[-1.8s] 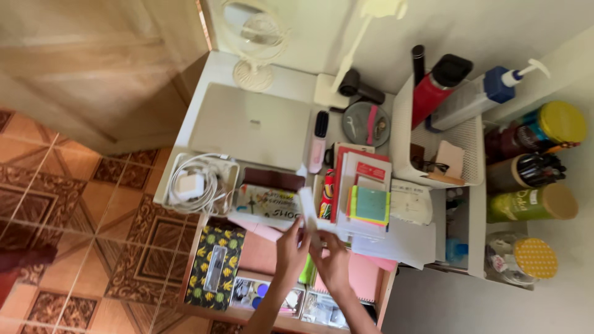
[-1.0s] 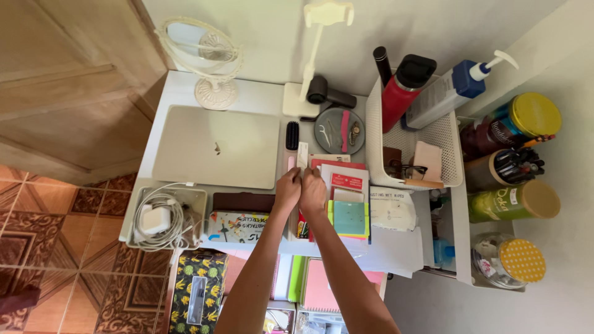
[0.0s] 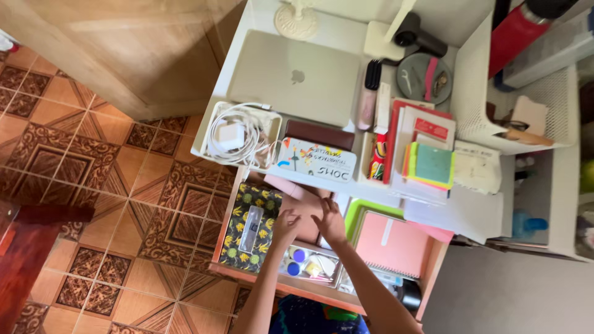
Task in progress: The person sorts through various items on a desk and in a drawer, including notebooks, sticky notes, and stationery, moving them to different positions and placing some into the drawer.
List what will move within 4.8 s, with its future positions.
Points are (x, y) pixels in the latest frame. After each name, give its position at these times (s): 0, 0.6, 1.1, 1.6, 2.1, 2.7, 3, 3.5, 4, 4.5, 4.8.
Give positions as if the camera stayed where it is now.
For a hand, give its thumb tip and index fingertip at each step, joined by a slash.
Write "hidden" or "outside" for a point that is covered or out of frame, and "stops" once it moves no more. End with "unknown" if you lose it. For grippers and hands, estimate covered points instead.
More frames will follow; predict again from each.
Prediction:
pale pink tube case: (293, 190) (298, 208) (332, 215) (411, 89) (399, 82) (392, 82) (391, 84) (396, 76) stops
left hand: (301, 216)/(294, 209) (300, 219)/(301, 214) (331, 230)/(326, 210) (404, 118)/(394, 104) (396, 101)/(386, 106) (390, 103)/(383, 108) (384, 108)/(372, 107) (295, 197)/(286, 188) (300, 226)/(291, 215) (292, 185)/(284, 169) (301, 191)/(289, 176)
right hand: (314, 216)/(321, 198) (311, 236)/(317, 228) (331, 261)/(339, 247) (404, 135)/(412, 124) (395, 113)/(405, 105) (394, 111)/(403, 100) (398, 118)/(411, 105) (357, 195)/(361, 181) (324, 212)/(327, 199) (315, 199)/(312, 191) (309, 192)/(303, 185)

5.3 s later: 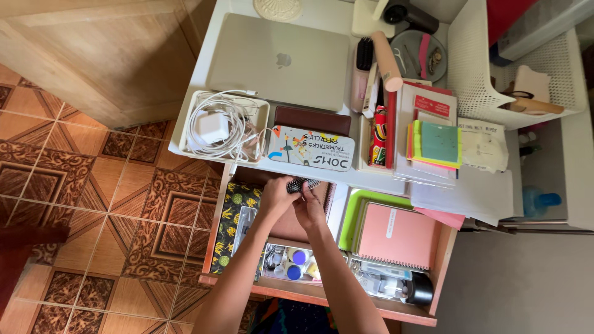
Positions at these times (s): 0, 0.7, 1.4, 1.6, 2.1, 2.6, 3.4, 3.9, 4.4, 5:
gray vented hairbrush: (304, 185) (302, 259) (450, 117) (510, 17) (428, 40) (405, 58) stops
left hand: (298, 197)/(291, 182) (288, 285)/(274, 268) (411, 103)/(402, 68) (473, 18)/outside (408, 79)/(410, 65) (391, 91)/(401, 81) (358, 128)/(360, 114) (273, 252)/(269, 238) (280, 261)/(275, 245) (268, 218)/(265, 212)
right hand: (307, 186)/(303, 181) (297, 269)/(287, 264) (392, 203)/(399, 174) (436, 136)/(432, 114) (414, 79)/(410, 68) (396, 87)/(389, 85) (407, 103)/(409, 92) (346, 231)/(346, 217) (328, 251)/(334, 238) (318, 218)/(314, 203)

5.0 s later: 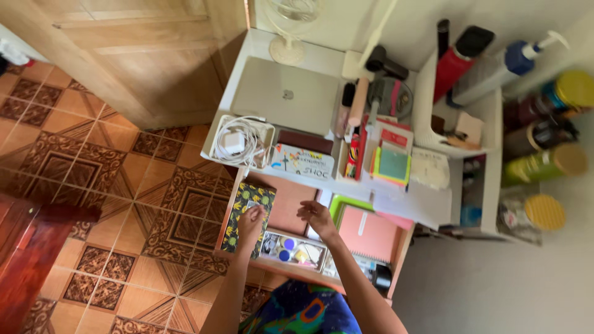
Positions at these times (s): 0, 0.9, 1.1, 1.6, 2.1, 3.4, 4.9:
tray with white charger and cables: (241, 142) (241, 142) (245, 144) (244, 172) (271, 218) (302, 188) (282, 177)
left hand: (265, 212)/(264, 207) (256, 169)/(255, 171) (253, 175)/(251, 174) (253, 209)/(248, 206) (278, 255)/(270, 246) (278, 224)/(274, 212) (274, 206)/(267, 181)
right hand: (301, 214)/(300, 203) (296, 206)/(294, 203) (296, 204)/(295, 200) (272, 194)/(272, 190) (303, 230)/(300, 233) (328, 185)/(331, 184) (309, 174)/(311, 172)

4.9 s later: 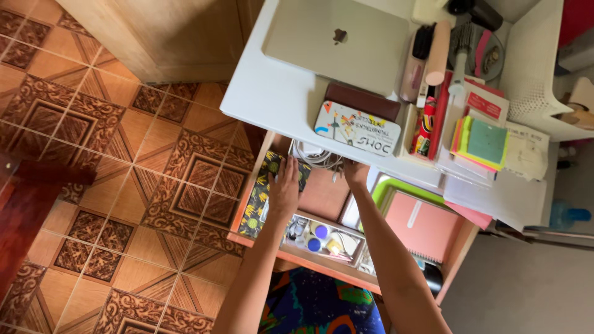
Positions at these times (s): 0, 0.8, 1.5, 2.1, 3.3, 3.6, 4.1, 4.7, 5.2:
tray with white charger and cables: (316, 154) (298, 155) stops
stack of colorful sticky notes: (483, 142) (483, 142) (483, 142) (483, 142) (483, 142) (483, 142) (482, 153) (481, 147) (323, 106)
left hand: (300, 192)/(293, 158) (301, 195)/(294, 164) (290, 235)/(282, 215) (281, 247)/(267, 229) (394, 170)/(388, 160) (434, 165)/(427, 155) (437, 162)/(444, 149) (441, 159)/(429, 140) (311, 125)/(294, 108)
right hand: (345, 153)/(348, 149) (351, 160)/(349, 156) (334, 227)/(331, 222) (338, 225)/(334, 221) (459, 169)/(458, 158) (504, 180)/(503, 171) (492, 168)/(495, 163) (483, 167)/(489, 157) (331, 132)/(342, 120)

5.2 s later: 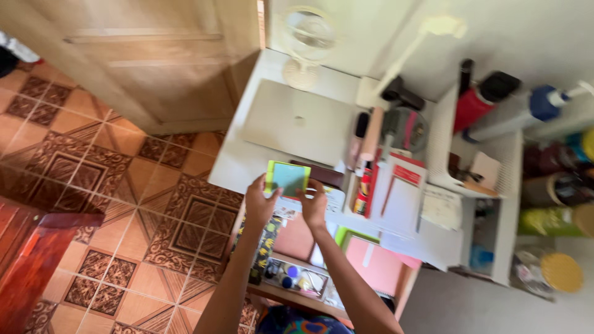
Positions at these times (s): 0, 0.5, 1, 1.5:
stack of colorful sticky notes: (288, 179) (254, 171) (250, 168) (250, 168)
left hand: (281, 189)/(270, 176) (246, 181)/(240, 170) (240, 176)/(237, 171) (263, 238)/(264, 234)
right hand: (298, 190)/(307, 181) (268, 184)/(275, 174) (262, 191)/(282, 177) (293, 252)/(297, 241)

